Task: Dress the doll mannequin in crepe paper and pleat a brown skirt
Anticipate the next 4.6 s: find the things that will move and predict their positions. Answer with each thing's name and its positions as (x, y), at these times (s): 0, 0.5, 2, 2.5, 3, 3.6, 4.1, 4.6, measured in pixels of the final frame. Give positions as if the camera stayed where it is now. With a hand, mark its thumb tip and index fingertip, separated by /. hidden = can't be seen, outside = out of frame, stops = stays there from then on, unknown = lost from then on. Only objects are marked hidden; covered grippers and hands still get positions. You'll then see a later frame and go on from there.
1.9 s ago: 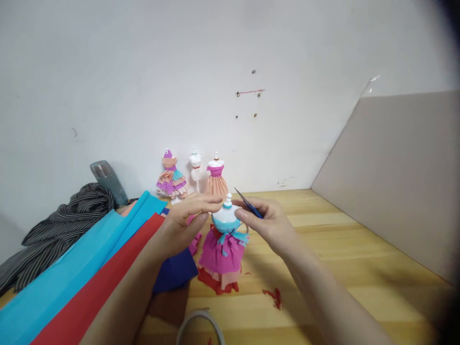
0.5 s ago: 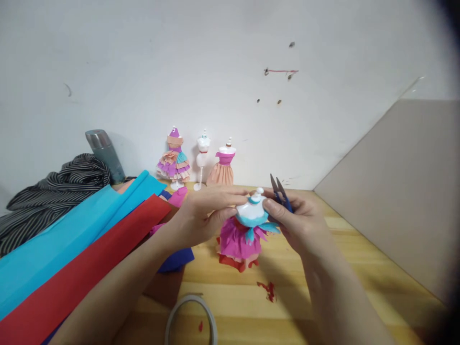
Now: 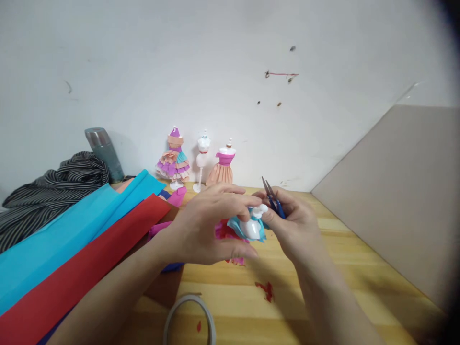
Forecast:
doll mannequin in teal top and magenta layered skirt: (244, 230) (220, 225) (224, 228) (225, 227) (224, 228) (219, 227) (216, 229) (210, 226)
blue thread snips: (272, 198) (275, 222) (263, 226) (257, 223) (271, 218) (285, 184) (241, 212) hidden
left hand: (256, 243)/(249, 231) (219, 198)/(214, 191) (225, 206)/(222, 194) (226, 207)/(224, 194) (226, 209)/(224, 195) (217, 193)/(227, 178) (215, 193)/(226, 173) (212, 191)/(228, 170)
right hand: (249, 203)/(252, 203) (274, 222)/(266, 225) (258, 229)/(251, 220) (254, 228)/(248, 220) (268, 223)/(263, 211) (287, 193)/(283, 193) (231, 225)/(239, 219) (220, 241)/(231, 236)

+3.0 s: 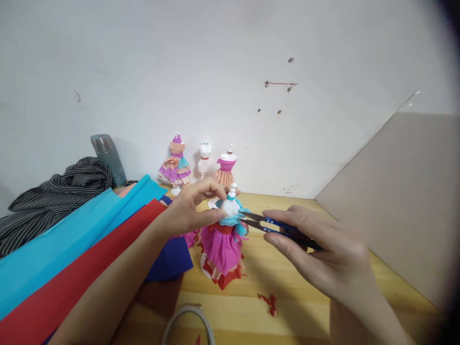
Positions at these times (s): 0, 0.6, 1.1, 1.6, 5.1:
doll mannequin in teal top and magenta layered skirt: (224, 236) (219, 234) (216, 239) (209, 240) hidden
blue thread snips: (272, 226) (286, 192) (242, 220) hidden hidden
left hand: (226, 217)/(224, 203) (217, 200)/(227, 185) (215, 200)/(227, 180) (212, 199)/(228, 178) (188, 267)/(195, 267)
right hand: (268, 231)/(263, 219) (288, 201)/(284, 201) (232, 233)/(240, 227) (220, 249)/(232, 244) unknown

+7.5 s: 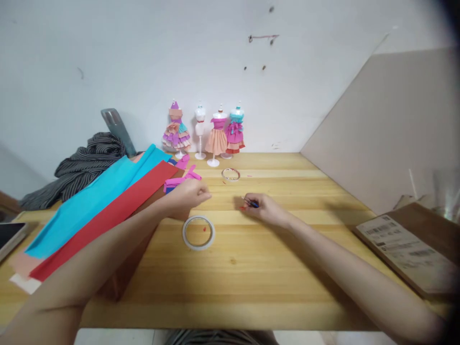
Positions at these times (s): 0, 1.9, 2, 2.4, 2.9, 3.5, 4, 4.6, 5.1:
blue thread snips: (251, 202) hidden (392, 248) (251, 148) (226, 169) (230, 174) (231, 174) stops
dark blue crepe paper strip: (171, 189) (228, 171) (233, 172) (218, 158) (211, 177) (211, 179) (215, 178) (218, 177) (211, 182)
left hand: (208, 194)/(203, 201) (226, 173)/(222, 176) (231, 173)/(225, 177) (203, 148)/(220, 158) (219, 175)/(215, 172) (214, 174)/(210, 170) (215, 175)/(211, 174) (211, 170)/(207, 178) (216, 178)/(215, 175)

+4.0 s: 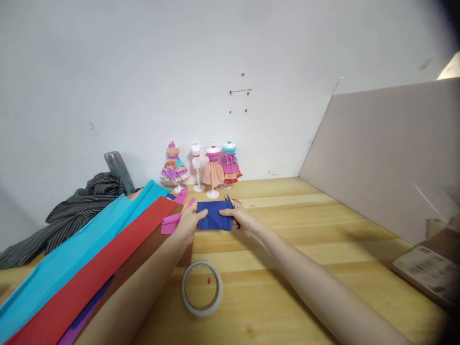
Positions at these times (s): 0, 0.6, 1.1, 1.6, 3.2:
blue thread snips: (231, 208) (232, 204) (234, 207) (236, 206) (241, 204)
left hand: (214, 211)/(211, 209) (210, 205)/(206, 214) (215, 215)/(214, 210) (208, 203)/(209, 208) (202, 214)/(197, 205)
right hand: (216, 211)/(223, 214) (221, 212)/(227, 214) (218, 207)/(215, 207) (222, 203)/(229, 209) (229, 204)/(237, 208)

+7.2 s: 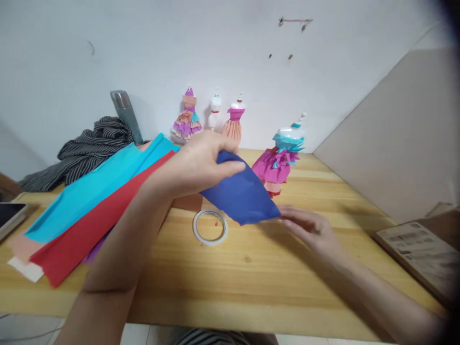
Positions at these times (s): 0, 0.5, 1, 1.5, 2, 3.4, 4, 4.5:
dark blue crepe paper strip: (241, 192) (246, 202) (259, 224) (276, 235) (272, 241) (267, 246) (257, 231) (253, 236)
left hand: (239, 163)/(234, 169) (245, 195)/(239, 190) (251, 223)/(239, 217) (254, 243)/(241, 239) (254, 244)/(246, 238) (243, 244)/(237, 240) (233, 235)/(236, 222) unknown
right hand: (282, 219)/(269, 211) (260, 204)/(258, 204) (277, 215)/(280, 219) (288, 213)/(287, 212) (253, 237)/(257, 236) (260, 248)/(236, 229) (268, 232)/(251, 227) (271, 231)/(262, 232)

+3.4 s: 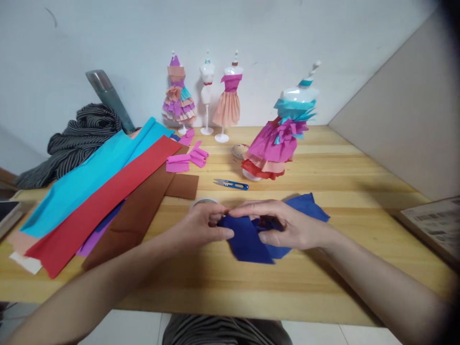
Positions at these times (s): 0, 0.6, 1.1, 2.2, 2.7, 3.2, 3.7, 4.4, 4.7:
dark blue crepe paper strip: (262, 235) (252, 218) (249, 223) (246, 229) (244, 221) (249, 217) (244, 212) (252, 218) (251, 229)
left hand: (235, 233)/(230, 228) (223, 225)/(229, 209) unknown
right hand: (254, 238)/(228, 218) (265, 218)/(246, 214) (269, 217)/(259, 219) (252, 221)/(258, 223) (257, 227)/(261, 225) (258, 221)/(253, 217) (255, 211)/(254, 212) (249, 213)/(248, 215) (244, 220)/(241, 223)

